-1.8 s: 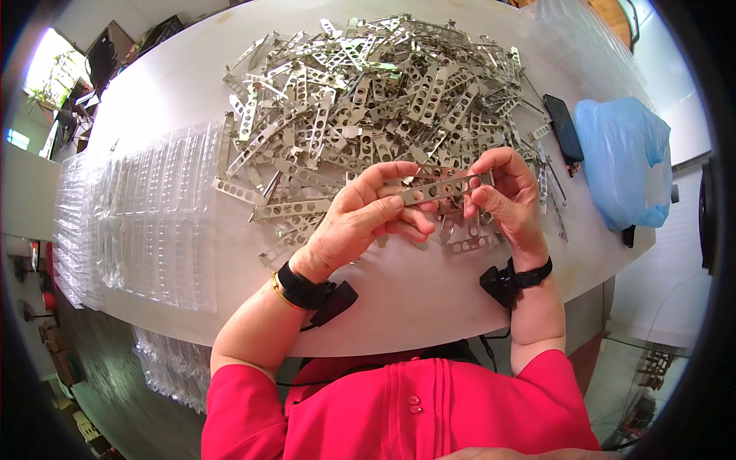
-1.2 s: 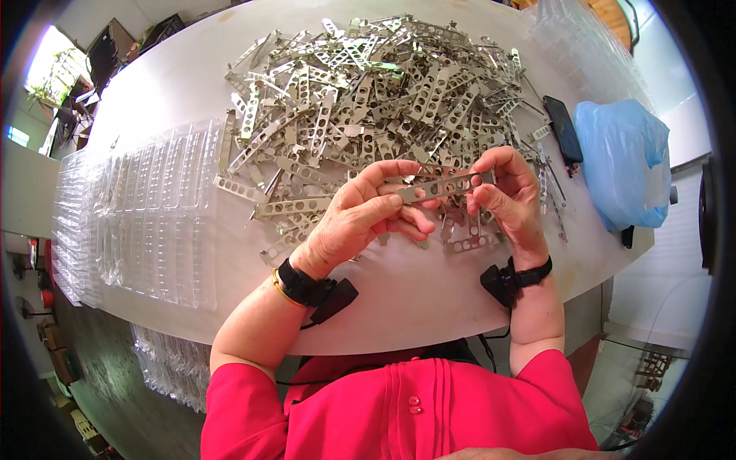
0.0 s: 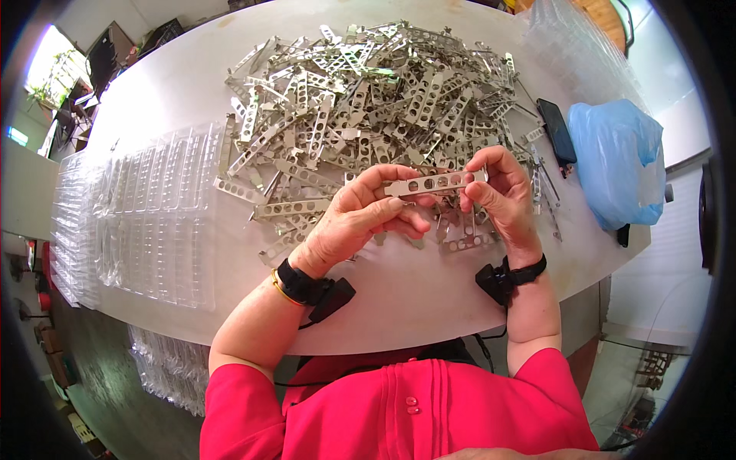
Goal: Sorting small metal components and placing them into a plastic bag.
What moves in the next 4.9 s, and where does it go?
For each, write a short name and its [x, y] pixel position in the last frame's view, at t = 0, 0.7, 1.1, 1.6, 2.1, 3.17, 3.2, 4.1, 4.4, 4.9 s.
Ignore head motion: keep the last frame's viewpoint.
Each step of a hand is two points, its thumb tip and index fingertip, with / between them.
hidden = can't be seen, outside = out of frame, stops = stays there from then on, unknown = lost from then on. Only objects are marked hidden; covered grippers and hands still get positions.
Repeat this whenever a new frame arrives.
perforated metal strip: [436, 183] [438, 188] [436, 189] [437, 185] [426, 194] [378, 289] stops
left hand: [400, 199]/[415, 172] [385, 179]/[413, 190] [382, 178]/[414, 183] [389, 187]/[406, 170] [395, 188]/[404, 175] [338, 107]/[354, 104] [345, 108]/[362, 105] [465, 84]/[475, 87] [397, 77]/[415, 74] [307, 150]/[310, 146]
right hand: [470, 185]/[472, 167] [487, 163]/[471, 174] [486, 166]/[472, 175] [473, 183]/[472, 176] [457, 190]/[454, 183] [399, 278]/[397, 266] [396, 278]/[394, 264] [352, 335]/[332, 332] [357, 346]/[328, 346] [376, 305]/[349, 297]

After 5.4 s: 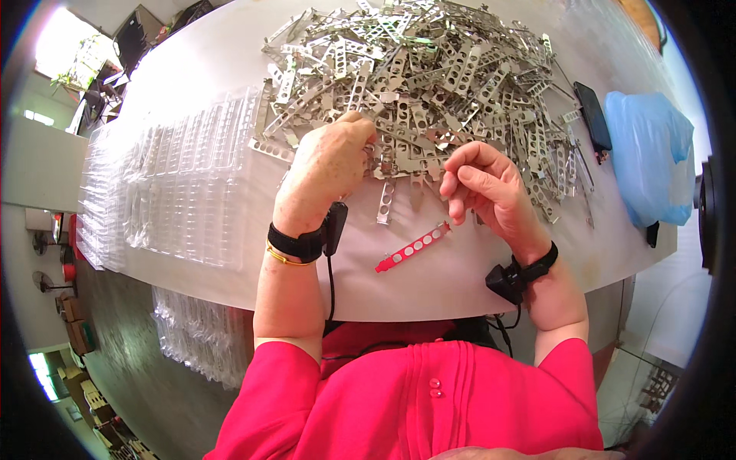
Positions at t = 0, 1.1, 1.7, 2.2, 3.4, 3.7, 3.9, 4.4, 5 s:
perforated metal strip: hidden hidden [460, 141] [467, 132] [462, 128] [458, 137] [457, 138] [459, 138] [491, 135]
left hand: [360, 153]/[369, 142] [360, 150]/[361, 143] [433, 148]/[434, 141] [423, 147]/[425, 123] [413, 131]/[423, 114] [407, 122]/[423, 114] [407, 124]/[421, 120] [404, 122]/[417, 124] [451, 179]/[459, 174]
right hand: [465, 169]/[450, 167] [433, 209]/[430, 206] [486, 144]/[467, 131] [502, 137]/[491, 119] [495, 142]/[492, 115] [503, 140]/[493, 136] [509, 136]/[494, 145] [520, 137]/[496, 129] [502, 138]/[482, 129]

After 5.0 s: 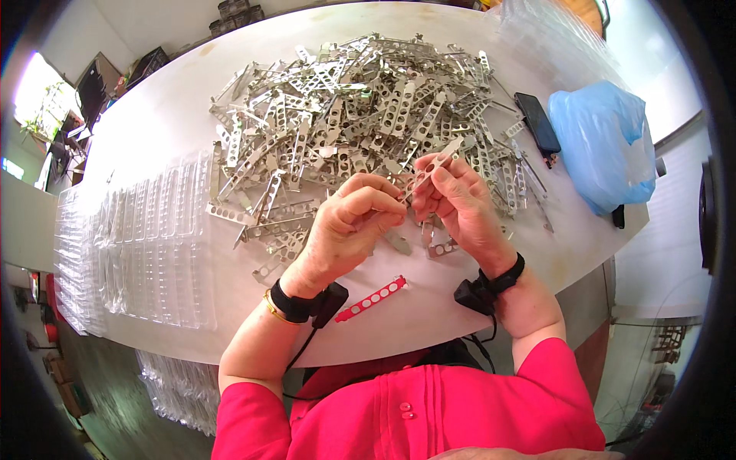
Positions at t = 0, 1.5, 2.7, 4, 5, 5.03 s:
perforated metal strip: [371, 300] [381, 181] [373, 174] [406, 201] [400, 205] [400, 205]
perforated metal strip: [429, 170] [427, 182] [426, 194] [427, 191] [417, 202] [416, 202]
left hand: [396, 219]/[402, 213] [342, 169]/[339, 175] [346, 173]/[338, 175] [393, 190]/[397, 184] [391, 190]/[399, 197] [391, 190]/[399, 197]
right hand: [440, 170]/[421, 164] [436, 169]/[419, 176] [413, 192]/[409, 193] [432, 168]/[415, 160] [418, 197]/[412, 187] [417, 197]/[412, 187]

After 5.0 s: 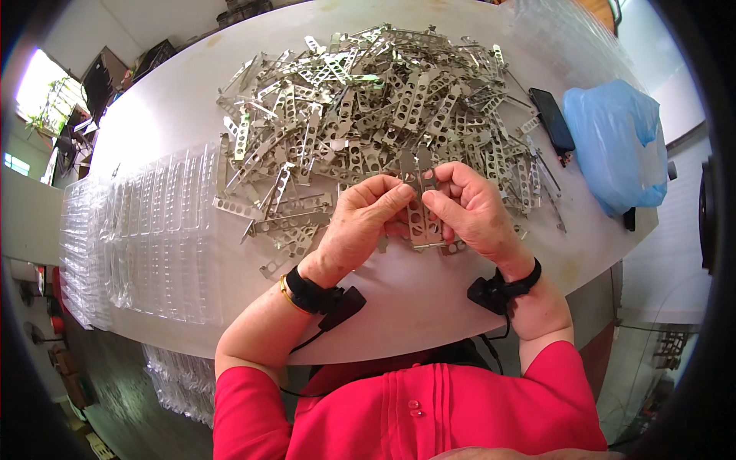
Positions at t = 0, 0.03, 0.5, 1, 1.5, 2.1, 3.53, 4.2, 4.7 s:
left hand: [403, 187]/[411, 194] [403, 187]/[410, 194] [401, 187]/[409, 194] [400, 187]/[408, 194] [406, 195]/[417, 198] [414, 198]/[417, 200] [406, 196]/[405, 177] [401, 192]/[403, 177] [402, 192]/[405, 177]
right hand: [430, 195]/[425, 184] [430, 195]/[424, 183] [427, 197]/[424, 185] [426, 198]/[423, 185] [424, 197]/[414, 192] [427, 196]/[427, 194] [431, 194]/[437, 195] stops

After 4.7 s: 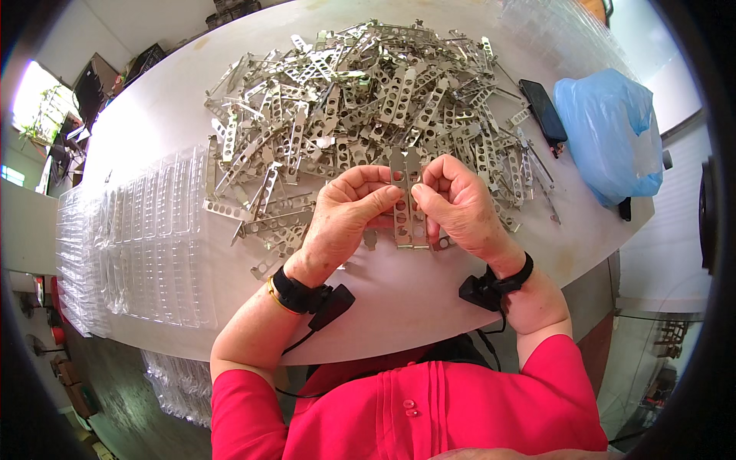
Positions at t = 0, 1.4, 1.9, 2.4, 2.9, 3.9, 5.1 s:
perforated metal strip: [400, 200] [395, 196] [386, 199] [395, 201] [398, 205] [405, 204] [418, 167]
perforated metal strip: [416, 200] [422, 194] [424, 193] [412, 203] [407, 205] [407, 202] [419, 164]
left hand: [391, 188]/[394, 173] [382, 182]/[380, 184] [380, 179]/[374, 185] [394, 191]/[389, 189] [396, 193]/[392, 187] [400, 206]/[396, 195] [385, 186]/[380, 168]
right hand: [419, 190]/[425, 190] [425, 182]/[431, 183] [427, 181]/[433, 182] [417, 190]/[421, 191] [411, 193]/[417, 194] [421, 180]/[418, 175] [453, 161]/[447, 153]

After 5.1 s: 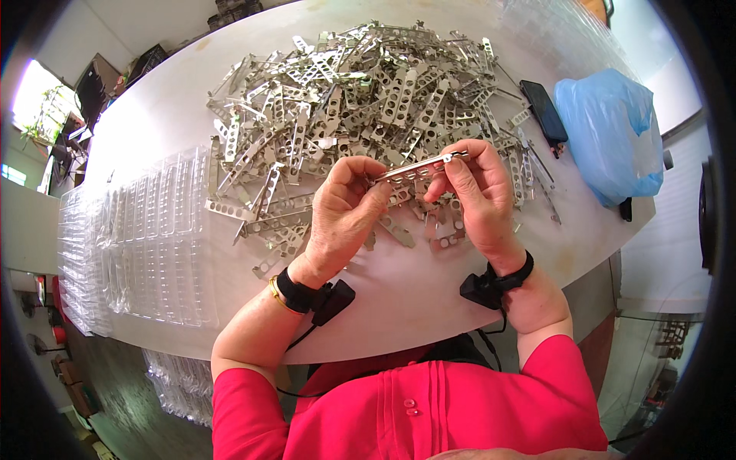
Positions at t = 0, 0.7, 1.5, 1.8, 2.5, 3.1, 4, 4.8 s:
perforated metal strip: [419, 168] [419, 173] [411, 188] [412, 187] [398, 175] [402, 176] [400, 169] [395, 188]
perforated metal strip: [420, 164] [420, 171] [412, 186] [413, 185] [400, 174] [404, 175] [402, 168] [395, 186]
small clear plastic bag: hidden hidden hidden hidden hidden hidden [602, 116] [459, 155]
left hand: [386, 186]/[381, 168] [383, 186]/[380, 174] [397, 200]/[396, 192] [398, 205]/[400, 199] [391, 190]/[390, 194] [393, 191]/[390, 192] [393, 186]/[402, 191] [392, 192]/[403, 192]
right hand: [453, 161]/[448, 153] [431, 177]/[432, 166] [421, 188]/[424, 179] [414, 194]/[415, 185] [535, 105]/[528, 104] [598, 131]/[600, 130] [609, 99]/[599, 100] [483, 116]/[457, 115]

